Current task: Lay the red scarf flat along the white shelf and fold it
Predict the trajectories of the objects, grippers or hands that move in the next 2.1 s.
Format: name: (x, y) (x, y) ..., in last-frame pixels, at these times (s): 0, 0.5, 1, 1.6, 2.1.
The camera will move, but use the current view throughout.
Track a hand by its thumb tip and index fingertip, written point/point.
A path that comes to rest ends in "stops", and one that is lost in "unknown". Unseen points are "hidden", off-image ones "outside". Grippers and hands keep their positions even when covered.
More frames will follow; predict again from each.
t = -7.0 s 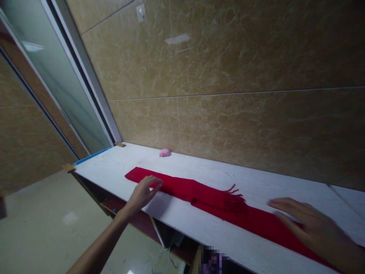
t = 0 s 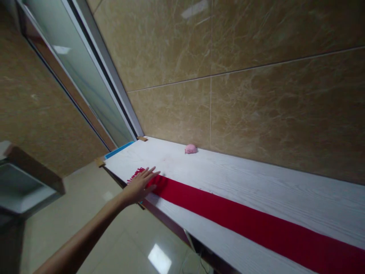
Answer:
red fringed scarf: (245, 221) (229, 213) (231, 215) (236, 213) (234, 212)
left hand: (156, 186)/(160, 177) (142, 185)/(146, 186) (148, 174)/(144, 175) (151, 168)/(146, 166) (151, 174)/(148, 174)

